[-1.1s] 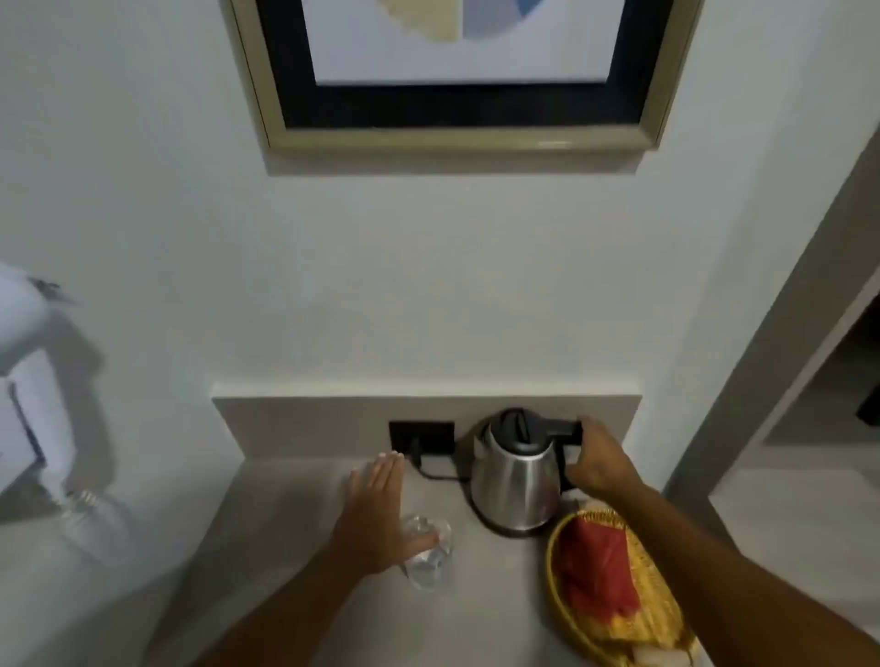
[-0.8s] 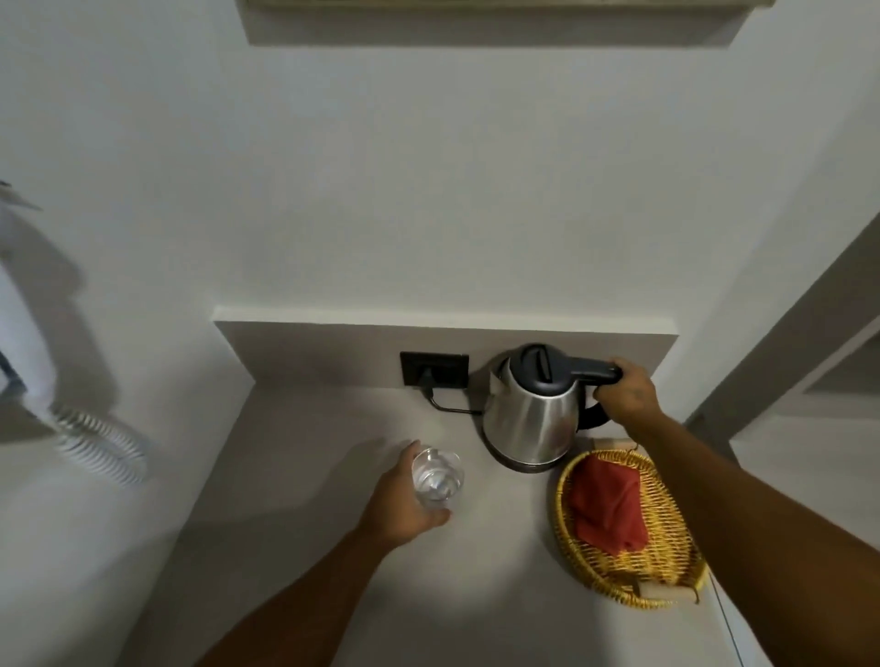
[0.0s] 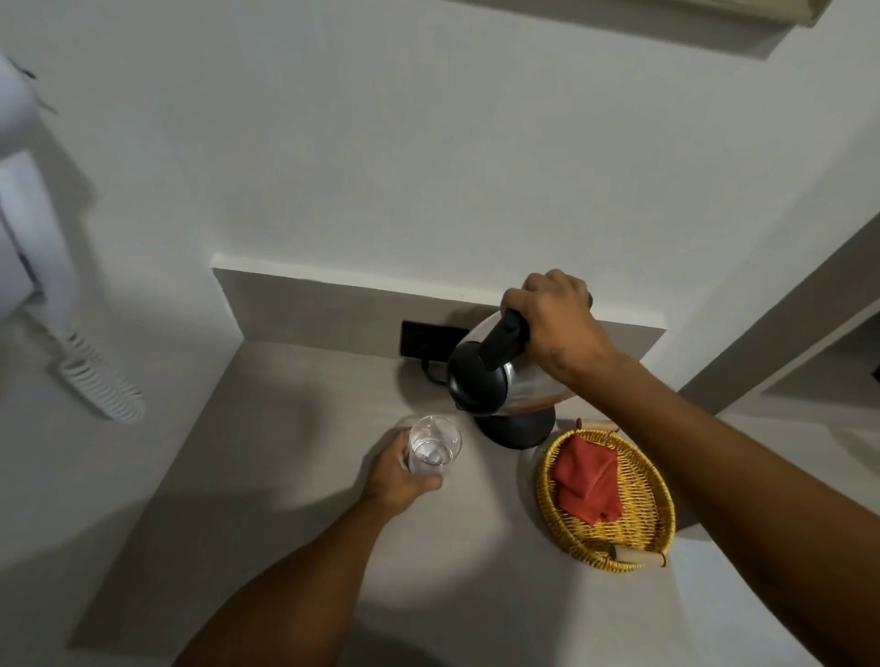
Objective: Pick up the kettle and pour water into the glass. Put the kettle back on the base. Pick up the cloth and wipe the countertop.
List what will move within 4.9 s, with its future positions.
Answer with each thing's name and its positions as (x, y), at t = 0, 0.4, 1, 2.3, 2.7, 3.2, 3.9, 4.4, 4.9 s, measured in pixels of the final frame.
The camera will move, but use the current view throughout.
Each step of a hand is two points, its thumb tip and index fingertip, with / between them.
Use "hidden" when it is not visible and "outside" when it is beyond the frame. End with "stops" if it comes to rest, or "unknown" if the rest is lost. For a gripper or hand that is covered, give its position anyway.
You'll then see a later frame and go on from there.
stainless steel electric kettle: (506, 366) (499, 362) (511, 349) (512, 335) (505, 352) (525, 378) stops
red cloth: (587, 479) (587, 479) (587, 479) (587, 479) (587, 479) (587, 479) (587, 479) (587, 479) (582, 461)
left hand: (435, 490)/(430, 446) (437, 487)/(429, 448) (441, 486)/(426, 440) (441, 485)/(427, 441) (439, 487)/(429, 439) (437, 489)/(429, 432) (442, 487)/(429, 439) (440, 486)/(430, 438) (436, 488)/(399, 428)
right hand: (523, 323)/(509, 315) (491, 324)/(479, 319) (494, 318)/(485, 308) (483, 310)/(474, 301) (492, 316)/(483, 311) (572, 360)/(568, 345) (595, 377)/(588, 356) (578, 399)/(617, 376) (550, 472)/(576, 445)

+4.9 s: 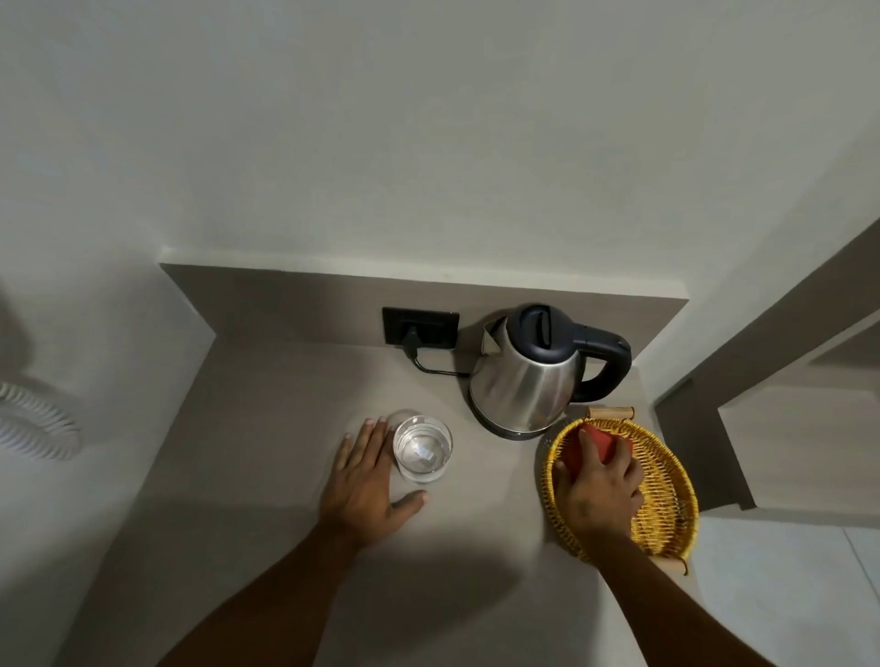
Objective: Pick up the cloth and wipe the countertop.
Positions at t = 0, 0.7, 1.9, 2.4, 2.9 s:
clear drinking glass: (422, 448) (405, 443) (306, 453) (385, 443) (417, 444)
red cloth: (591, 452) (513, 455) (430, 426) (438, 458) (558, 461)
left hand: (428, 491)/(387, 425) (427, 474)/(408, 422) (329, 487)/(301, 431) (412, 477)/(390, 418) (436, 480)/(415, 421)
right hand: (555, 465)/(584, 433) (490, 484)/(496, 438) (417, 447)/(428, 415) (417, 480)/(426, 444) (544, 469)/(568, 437)

